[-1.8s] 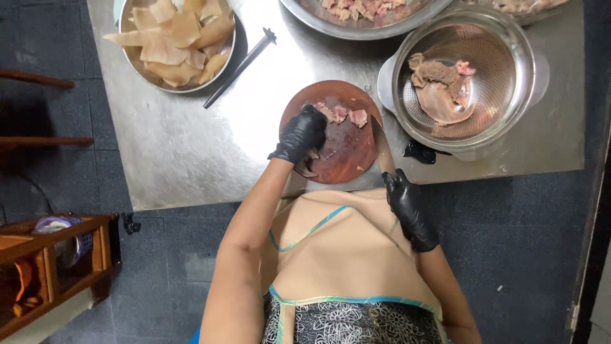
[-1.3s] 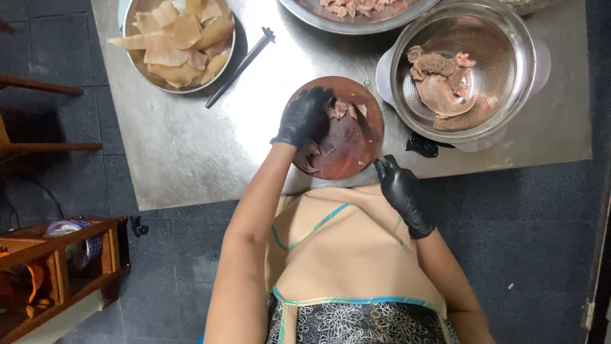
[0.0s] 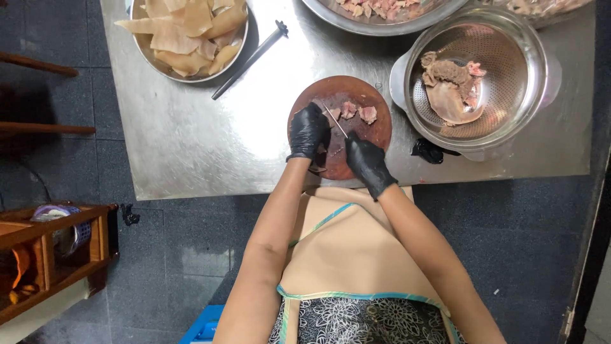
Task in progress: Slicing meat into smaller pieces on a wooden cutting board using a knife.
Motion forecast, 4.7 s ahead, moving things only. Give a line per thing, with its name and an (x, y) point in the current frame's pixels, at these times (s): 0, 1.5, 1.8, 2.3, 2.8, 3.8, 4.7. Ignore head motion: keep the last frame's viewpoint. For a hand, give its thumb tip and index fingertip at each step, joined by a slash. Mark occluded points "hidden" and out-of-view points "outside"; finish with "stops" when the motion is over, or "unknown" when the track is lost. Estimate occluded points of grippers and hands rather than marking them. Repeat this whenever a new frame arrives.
kitchen knife: (339, 126) (388, 142) (376, 137) (369, 120) (373, 116) (386, 133) (383, 139)
bunch of pink meat chunks: (346, 112) (368, 114) (371, 112) (370, 110) (361, 116) (356, 123) hidden
left hand: (332, 113)/(325, 116) (369, 114)/(363, 113) (367, 110)/(366, 114) (363, 111)/(365, 115) (351, 114)/(346, 110) (351, 125)/(345, 112) (412, 23)/outside
right hand: (348, 143)/(351, 137) (390, 171)/(397, 163) (382, 160)/(388, 153) (374, 140)/(379, 136) (379, 139)/(379, 132) (383, 147)/(388, 146) (383, 156)/(384, 161)

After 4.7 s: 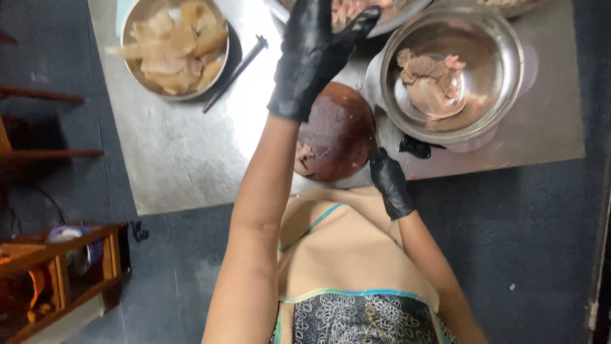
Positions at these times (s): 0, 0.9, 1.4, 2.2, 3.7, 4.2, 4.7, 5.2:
kitchen knife: (373, 137) (335, 154) (328, 138) (339, 151) (335, 157) (311, 136) (350, 128) (342, 145)
tan piece of meat: (304, 157) (320, 131) (322, 133) (321, 140) (321, 144) (317, 139) (308, 148) (315, 135)
left hand: (373, 21)/outside (322, 139)/(309, 120) (323, 143)/(313, 124) (317, 142)/(310, 133) (315, 145)/(314, 143) (315, 146)/(313, 142) (299, 127)/(296, 116) (314, 126)/(313, 119)
right hand: (373, 154)/(375, 159) (345, 172)/(352, 163) (342, 159)/(342, 140) (345, 160)/(357, 169) (351, 178)/(350, 159) (327, 155)/(324, 138) (348, 147)/(352, 148) (351, 168)/(358, 159)

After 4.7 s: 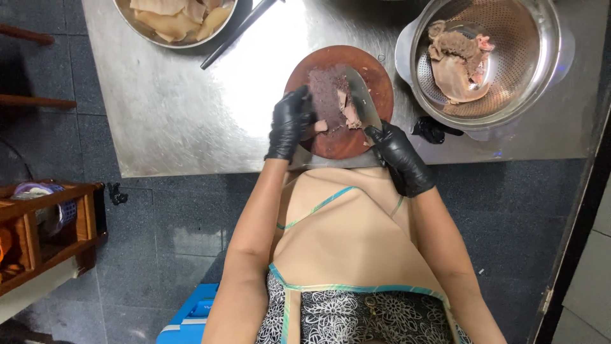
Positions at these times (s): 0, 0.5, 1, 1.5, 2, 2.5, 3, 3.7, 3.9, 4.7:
kitchen knife: (366, 107) (353, 125) (338, 128) (321, 110) (326, 111) (385, 115) (364, 128) (354, 122) (352, 119) (351, 115)
tan piece of meat: (319, 124) (325, 111) (324, 108) (314, 100) (311, 96) (359, 113) (342, 93) (342, 99) (342, 98) (337, 94)
left hand: (312, 100)/(309, 88) (326, 101)/(325, 93) (320, 103)/(318, 95) (312, 98)/(313, 93) (308, 93)/(306, 84) (352, 110)/(351, 96) (347, 99)/(340, 87) (341, 97)/(339, 92) (344, 98)/(341, 94) (332, 93)/(331, 92)
right hand: (363, 127)/(365, 128) (360, 149)/(368, 141) (348, 141)/(357, 149) (331, 121)/(339, 129) (338, 132)/(348, 113) (382, 137)/(393, 133) (370, 145)/(379, 142) (362, 140)/(366, 147) (361, 135)/(364, 150) (357, 141)/(363, 135)

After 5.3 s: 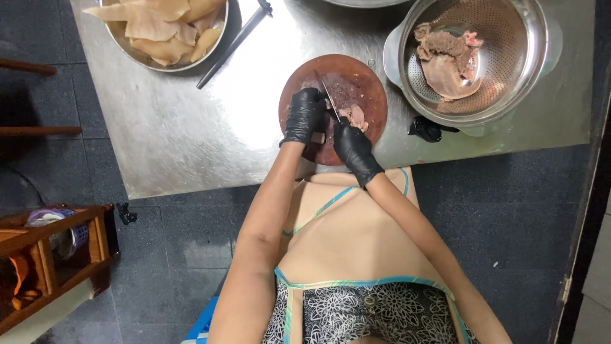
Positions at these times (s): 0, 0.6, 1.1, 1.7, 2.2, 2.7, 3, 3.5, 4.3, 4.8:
kitchen knife: (331, 103) (371, 108) (394, 117) (386, 127) (372, 130) (363, 130) (362, 119) (362, 124) (356, 125) (391, 126)
tan piece of meat: (330, 105) (346, 112) (357, 118) (357, 118) (345, 107) (350, 106) (345, 101) (345, 99) (336, 103) (357, 99)
left hand: (325, 101)/(325, 97) (349, 116)/(332, 80) (341, 104)/(337, 91) (372, 49)/(363, 40) (344, 116)/(339, 102) (351, 113)/(344, 116) (342, 119)/(339, 109) (342, 105)/(340, 103) (326, 94)/(324, 91) (365, 105)/(366, 99)
right hand: (336, 125)/(343, 119) (370, 134)/(368, 135) (387, 138)/(388, 135) (391, 157)/(389, 143) (382, 145)/(395, 150) (372, 145)/(378, 162) (372, 140)/(376, 137) (374, 141)/(380, 148) (365, 147)/(372, 142) (390, 149)/(403, 144)

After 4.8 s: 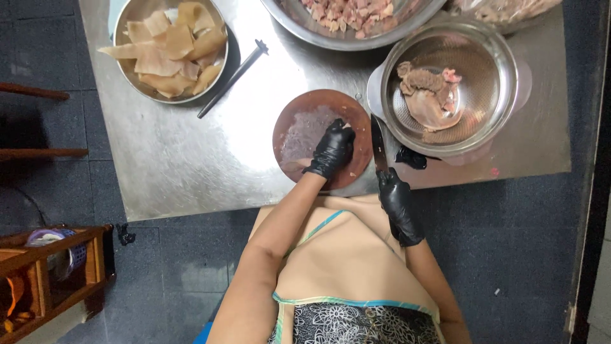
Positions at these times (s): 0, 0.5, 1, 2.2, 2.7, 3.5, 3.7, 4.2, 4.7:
kitchen knife: (379, 152) (366, 152) (332, 158) (330, 161) (320, 159) (321, 165) (319, 164) (306, 152) (320, 173)
small strip of meat: (298, 164) (298, 164) (306, 147) (307, 146) (306, 146) (301, 151) (300, 149) (300, 156) (299, 156)
right hand: (378, 173)/(392, 169) (370, 181)/(375, 175) (344, 182)/(349, 171) (342, 182)/(346, 171) (333, 179)/(336, 166) (333, 183)/(342, 186) (327, 181)/(339, 189) (319, 172)/(322, 158) (339, 191)/(335, 172)

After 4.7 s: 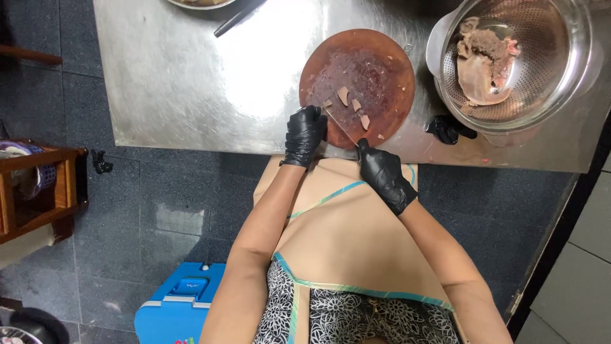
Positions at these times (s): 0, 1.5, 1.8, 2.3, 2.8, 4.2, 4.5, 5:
kitchen knife: (344, 131) (405, 113) (410, 117) (405, 117) (422, 123) (426, 138) (473, 155) (466, 154)
small strip of meat: (326, 108) (370, 68) (382, 16) hidden hidden hidden hidden hidden
large pale slab of meat: (479, 79) (479, 79) (479, 79) (479, 79) (479, 79) (479, 79) (484, 86) (518, 67)
left hand: (323, 119)/(321, 114) (366, 92)/(370, 76) (403, 13)/outside (408, 1)/outside (383, 133)/(380, 128) (420, 34)/(432, 17) (480, 71)/(510, 40) (532, 42)/(520, 27)
right hand: (361, 154)/(360, 133) (405, 129)/(402, 135) (402, 141)/(401, 152) (401, 141)/(405, 136) (421, 150)/(422, 145) (416, 159)/(420, 161) (438, 174)/(444, 176) (452, 180)/(455, 177)

